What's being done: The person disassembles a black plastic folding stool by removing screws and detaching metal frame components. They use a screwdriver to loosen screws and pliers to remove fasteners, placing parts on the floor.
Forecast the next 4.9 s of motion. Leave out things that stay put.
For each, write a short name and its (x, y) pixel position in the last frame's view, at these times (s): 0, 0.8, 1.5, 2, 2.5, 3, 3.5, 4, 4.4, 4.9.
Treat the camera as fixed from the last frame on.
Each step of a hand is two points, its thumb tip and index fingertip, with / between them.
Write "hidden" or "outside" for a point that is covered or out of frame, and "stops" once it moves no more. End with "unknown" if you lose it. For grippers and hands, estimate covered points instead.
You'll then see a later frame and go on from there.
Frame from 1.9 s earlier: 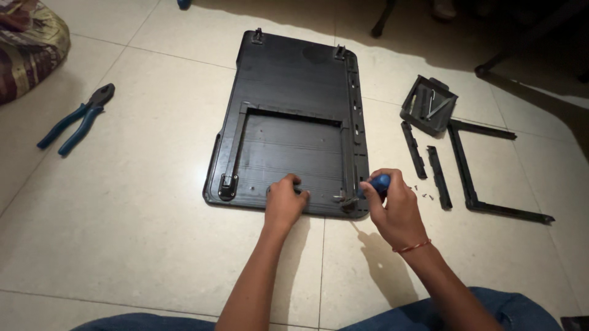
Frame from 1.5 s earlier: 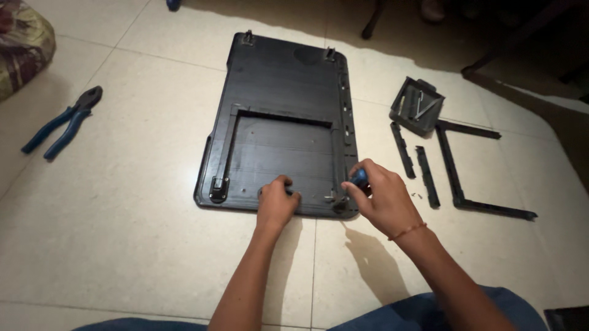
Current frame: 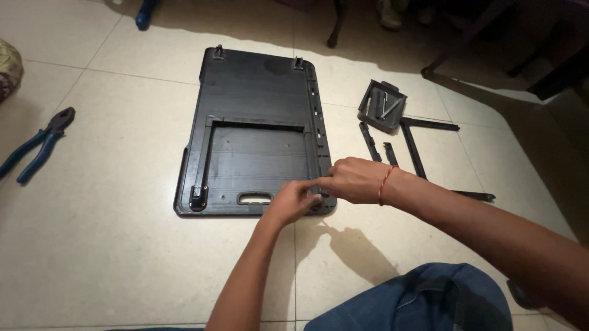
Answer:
blue-handled screwdriver: hidden hidden hidden (331, 175) (321, 185) (331, 183) (327, 187) (326, 185) hidden hidden
left hand: (315, 200)/(316, 185) (319, 197)/(326, 190) (304, 199)/(306, 189) (318, 198)/(319, 193) (284, 181)/(288, 178) (288, 187)/(292, 185) stops
right hand: (336, 189)/(330, 184) (324, 189)/(334, 186) (319, 194)/(339, 180) (320, 177)/(341, 180) (334, 179)/(329, 174) (326, 189)/(338, 181) (332, 203)/(326, 184) (343, 198)/(320, 192) (333, 194)/(324, 183) (324, 184)/(334, 179)

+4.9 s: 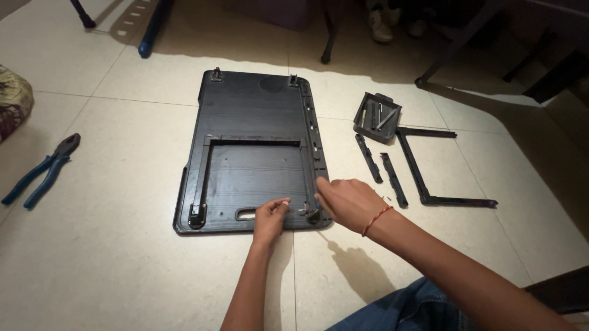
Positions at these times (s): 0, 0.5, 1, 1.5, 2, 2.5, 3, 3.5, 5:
blue-handled screwdriver: hidden hidden (325, 199) (323, 202) (324, 200) (324, 198) (325, 199) (329, 203) (368, 213)
left hand: (286, 202)/(290, 200) (286, 202)/(290, 200) (287, 203)/(290, 201) (289, 204)/(291, 201) (290, 205)/(291, 202) (290, 206)/(292, 204) (290, 205)/(291, 203) (289, 206)/(291, 204) (308, 213)/(304, 209)
right hand: (318, 198)/(329, 193) (324, 203)/(335, 192) (322, 207)/(331, 195) (321, 208)/(318, 192) (328, 207)/(323, 191) (316, 205)/(320, 181) (322, 202)/(319, 190) (324, 206)/(321, 181) (374, 212)/(382, 200)

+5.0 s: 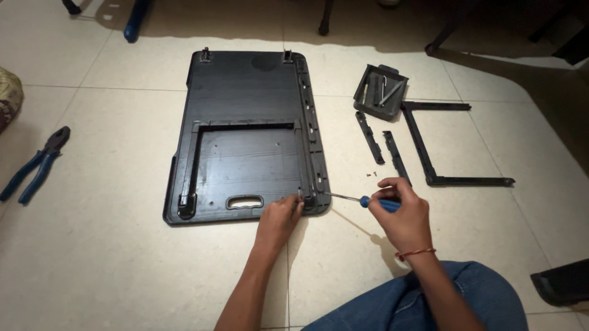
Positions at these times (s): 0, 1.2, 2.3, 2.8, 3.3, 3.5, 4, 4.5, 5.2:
blue-handled screwdriver: (366, 201) (428, 185) (455, 175) (455, 176) (454, 177) (454, 177) (394, 183) (345, 195) (333, 192)
small bunch of dark screws: hidden (347, 189) (366, 201) (369, 206) (371, 211) (372, 213) (363, 218) stops
left hand: (304, 202)/(300, 198) (342, 189)/(344, 188) (330, 176)/(352, 168) (365, 228)/(363, 196) (364, 215)/(369, 214) (365, 217)/(368, 206) (295, 204)/(292, 189) (294, 200)/(294, 195) (295, 200)/(292, 195)
right hand: (372, 200)/(381, 187) (435, 184)/(450, 174) (457, 177)/(472, 169) (457, 178)/(472, 170) (457, 179)/(470, 170) (456, 178)/(472, 171) (399, 177)/(408, 172) (351, 191)/(363, 181) (335, 193)/(345, 176)

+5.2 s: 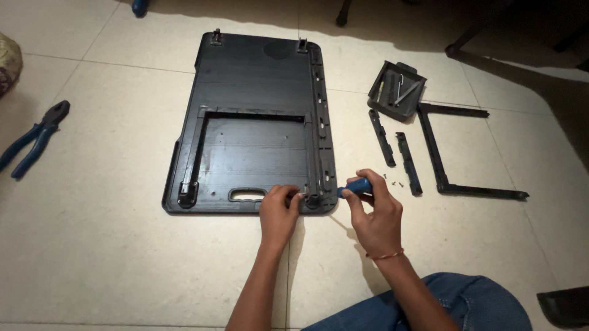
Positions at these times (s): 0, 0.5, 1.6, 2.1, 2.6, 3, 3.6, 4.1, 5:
blue-handled screwdriver: (345, 191) (352, 199) (378, 193) (376, 191) (364, 185) (350, 168) stops
blue-handled pliers: (40, 133) (40, 133) (40, 133) (40, 133) (40, 133) (40, 133) (45, 148) (238, 167) (308, 230)
left hand: (300, 195)/(297, 190) (300, 195)/(297, 189) (302, 195)/(303, 192) (301, 197)/(301, 195) (267, 186)/(256, 172) (53, 157)/(19, 145) (70, 159)/(33, 166) (229, 181)/(221, 179) (312, 222)/(304, 219)
right hand: (345, 191)/(357, 174) (358, 194)/(366, 183) (390, 184)/(402, 181) (387, 186)/(399, 184) (365, 192)/(371, 191) (354, 175)/(353, 171) (220, 156)/(219, 143) (278, 221)/(273, 212) (313, 253)/(303, 246)

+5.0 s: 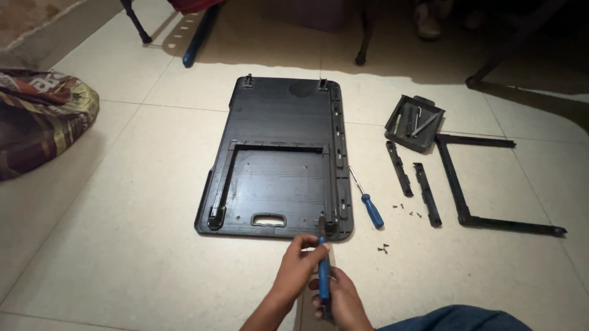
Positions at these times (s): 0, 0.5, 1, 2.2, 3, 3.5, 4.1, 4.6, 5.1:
blue-handled pliers: (323, 253) (319, 245) (309, 255) (326, 252) (306, 252) (306, 245) (305, 247) (301, 205) (301, 172)
black plastic folding stool top: (280, 154) (280, 154) (280, 154) (280, 154) (280, 154) (280, 154) (273, 156) (228, 152) (208, 147)
left hand: (325, 245)/(318, 242) (306, 241)/(311, 231) (300, 244)/(312, 248) (319, 269)/(311, 247) (313, 242)/(306, 238) (308, 258)/(301, 240) (312, 258)/(301, 239) (312, 207)/(293, 196) (303, 164)/(298, 169)
right hand: (328, 276)/(319, 269) (310, 256)/(307, 267) (307, 261)/(297, 273) (333, 275)/(332, 287) (295, 265)/(286, 282) (329, 213)/(341, 207) (327, 213)/(333, 206) (305, 170)/(304, 162) (289, 125)/(296, 116)

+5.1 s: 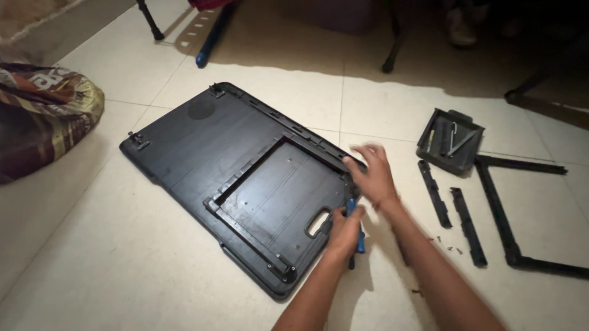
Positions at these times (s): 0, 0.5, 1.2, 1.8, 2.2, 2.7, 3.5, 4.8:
blue-handled pliers: (352, 213) (366, 224) (376, 226) (395, 220) (393, 233) (406, 240) (395, 228) (385, 215)
black plastic folding stool top: (250, 180) (264, 181) (269, 201) (269, 228) (265, 222) stops
left hand: (360, 210)/(349, 210) (300, 235)/(304, 216) (289, 282)/(288, 262) (341, 317)/(328, 296) (376, 262)/(366, 259) (387, 230)/(377, 218) (392, 250)/(383, 244) (374, 232)/(366, 232)
right hand: (347, 161)/(354, 150) (357, 226)/(356, 230) (365, 243)/(373, 237) (374, 250)/(398, 244) (384, 239)/(386, 248) (412, 236)/(407, 246) (407, 227)/(403, 238) (397, 216)/(388, 224)

